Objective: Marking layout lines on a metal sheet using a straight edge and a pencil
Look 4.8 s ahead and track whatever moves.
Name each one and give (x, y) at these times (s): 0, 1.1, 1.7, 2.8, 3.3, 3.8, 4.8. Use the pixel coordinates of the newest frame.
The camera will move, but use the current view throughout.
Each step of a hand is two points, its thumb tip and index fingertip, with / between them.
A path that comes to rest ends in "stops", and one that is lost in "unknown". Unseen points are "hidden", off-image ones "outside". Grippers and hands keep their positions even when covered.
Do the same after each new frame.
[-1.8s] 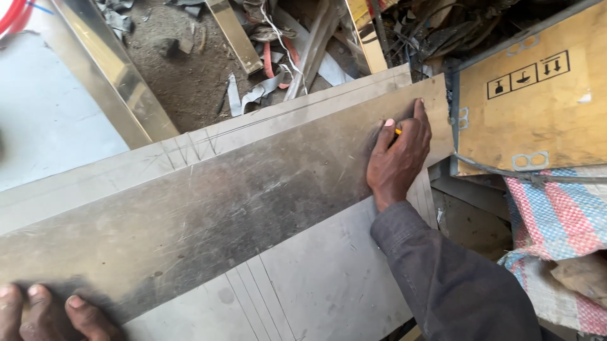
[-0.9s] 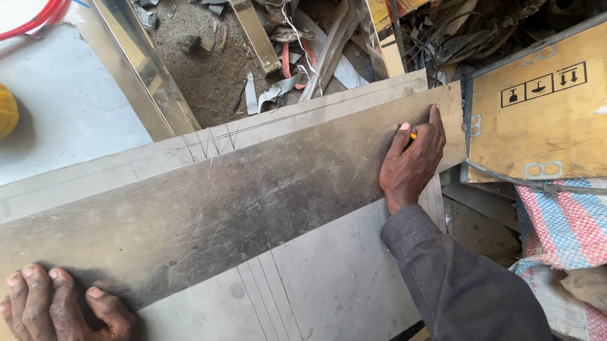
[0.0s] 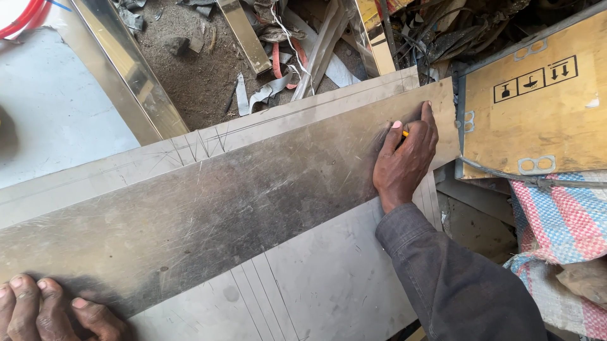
long steel straight edge strip: (226, 210) (216, 216) (212, 211) (206, 213) (205, 213) (206, 213) (210, 212)
short yellow pencil: (406, 134) (403, 134) (279, 133) (210, 148) (202, 151) (192, 157) hidden
left hand: (71, 302)/(50, 282) (177, 260)/(57, 258) (196, 256)/(51, 252) (202, 251)/(56, 250) (201, 249)/(53, 250) (203, 252)/(54, 252) (200, 259)/(53, 254)
right hand: (400, 125)/(401, 133) (398, 125)/(399, 134) (267, 144)/(266, 134) (203, 156)/(212, 157) (193, 160)/(195, 158) (179, 166)/(183, 161) (277, 134)/(280, 134)

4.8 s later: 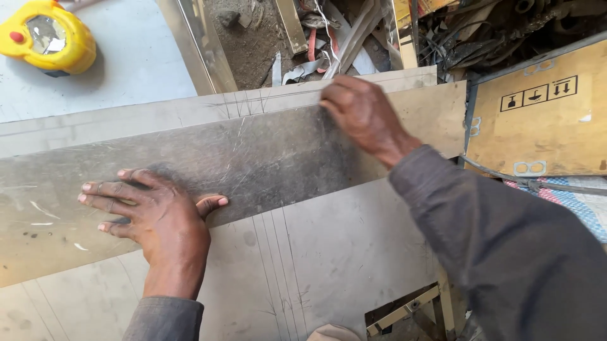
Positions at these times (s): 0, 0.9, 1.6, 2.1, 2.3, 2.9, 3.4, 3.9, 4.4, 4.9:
long steel straight edge strip: (247, 166) (243, 167) (241, 167) (241, 167) (241, 169) (257, 188) (273, 272) (285, 270) (289, 270) (295, 298)
short yellow pencil: hidden (456, 74) hidden hidden hidden (404, 185) (386, 264) (388, 282) (384, 289) (381, 288)
left hand: (231, 205)/(118, 176) (226, 201)/(109, 178) (230, 203)/(115, 176) (230, 204)/(115, 176) (230, 202)/(116, 177) (229, 219)/(124, 192) (226, 308)/(124, 295) (194, 300)/(122, 301) (186, 287)/(147, 310) (219, 320)/(137, 322)
right hand: (319, 101)/(321, 102) (446, 78)/(445, 73) (291, 106)/(291, 108) (309, 102)/(309, 105) (402, 88)/(399, 89) (398, 187)/(397, 182) (380, 266)/(381, 260) (383, 283)/(385, 280) (380, 294)/(388, 276) (376, 288)/(386, 277)

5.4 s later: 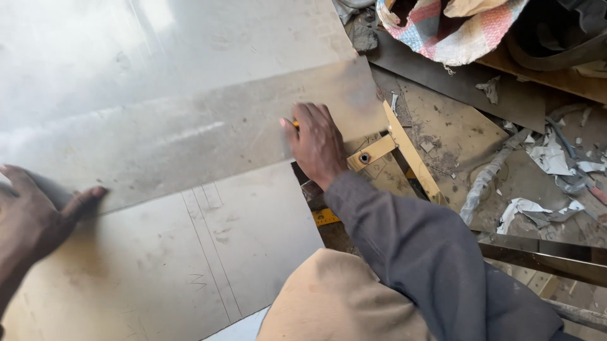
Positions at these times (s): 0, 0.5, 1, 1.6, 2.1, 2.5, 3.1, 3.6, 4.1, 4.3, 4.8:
long steel straight edge strip: (185, 144) (194, 181) (192, 181) (202, 168) (216, 163) (185, 168) (183, 176) (183, 176) (188, 172) stops
short yellow pencil: (296, 123) (336, 120) (362, 109) (363, 97) stops
right hand: (284, 122)/(298, 131) (321, 117)/(327, 131) (341, 108)/(357, 98) (349, 98)/(371, 80) (346, 92)/(362, 92) (344, 95)/(359, 96) stops

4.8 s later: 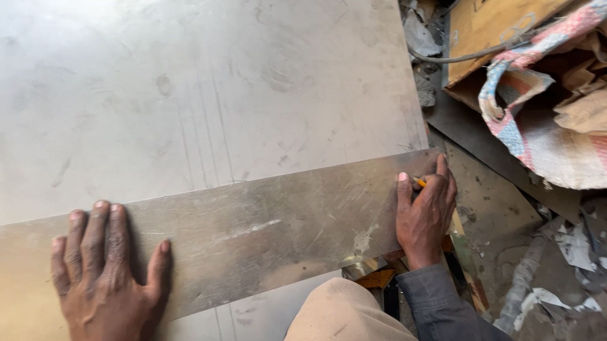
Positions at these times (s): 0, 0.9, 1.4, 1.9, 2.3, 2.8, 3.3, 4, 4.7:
short yellow pencil: (420, 182) (422, 183) (448, 174) (438, 142) (439, 143) (453, 143) (436, 145) (378, 156) hidden
left hand: (163, 239)/(115, 208) (160, 242)/(113, 210) (165, 241)/(115, 207) (161, 242)/(139, 210) (212, 245)/(132, 213) (211, 248)/(133, 213) stops
right hand: (403, 181)/(419, 177) (403, 180)/(421, 182) (438, 169)/(441, 168) (425, 145)/(426, 148) (423, 148)/(424, 144) (440, 146)/(441, 143) (421, 150)/(425, 145) (367, 161)/(369, 158) (302, 169)/(304, 169)

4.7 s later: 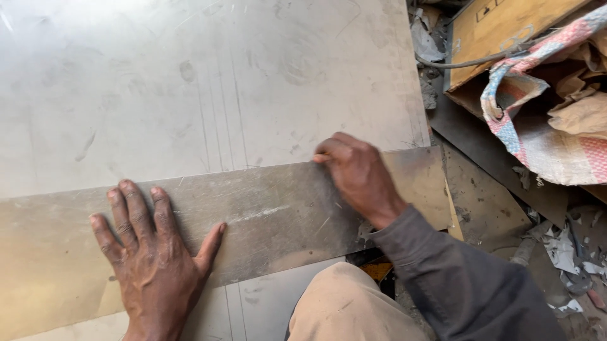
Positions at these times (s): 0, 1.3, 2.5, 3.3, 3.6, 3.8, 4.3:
long steel straight edge strip: (228, 228) (214, 229) (220, 230) (223, 236) (226, 241) (227, 247) (230, 246)
short yellow pencil: hidden hidden (384, 146) (437, 182) (441, 186) stops
left hand: (223, 228)/(152, 190) (220, 222)/(145, 187) (218, 227)/(147, 189) (215, 240)/(148, 196) (219, 245)/(152, 203) (221, 247)/(155, 212) (219, 243)/(156, 206)
right hand: (315, 159)/(316, 159) (217, 169)/(224, 171) (372, 152)/(374, 151) (419, 173)/(435, 179) (423, 177)/(440, 176) (424, 177)/(440, 184) (425, 179)/(440, 167)

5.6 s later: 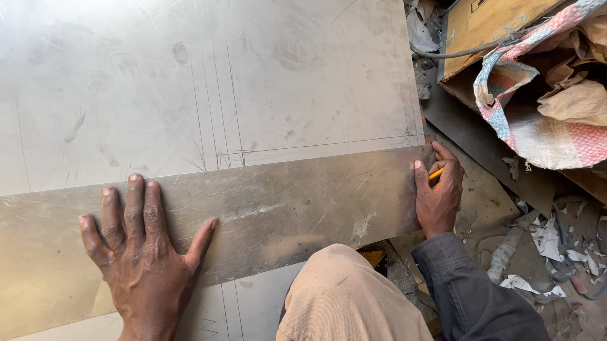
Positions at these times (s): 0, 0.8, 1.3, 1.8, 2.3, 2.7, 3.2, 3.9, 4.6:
short yellow pencil: (435, 174) (436, 173) (459, 171) (420, 140) (419, 142) (420, 142) (433, 139) hidden hidden
right hand: (417, 164)/(429, 174) (418, 163)/(430, 171) (468, 154)/(451, 149) (414, 131)/(415, 142) (416, 130)/(415, 142) (416, 131)/(415, 143) (417, 133)/(421, 142) (422, 136)/(426, 142) (361, 146)/(363, 145)

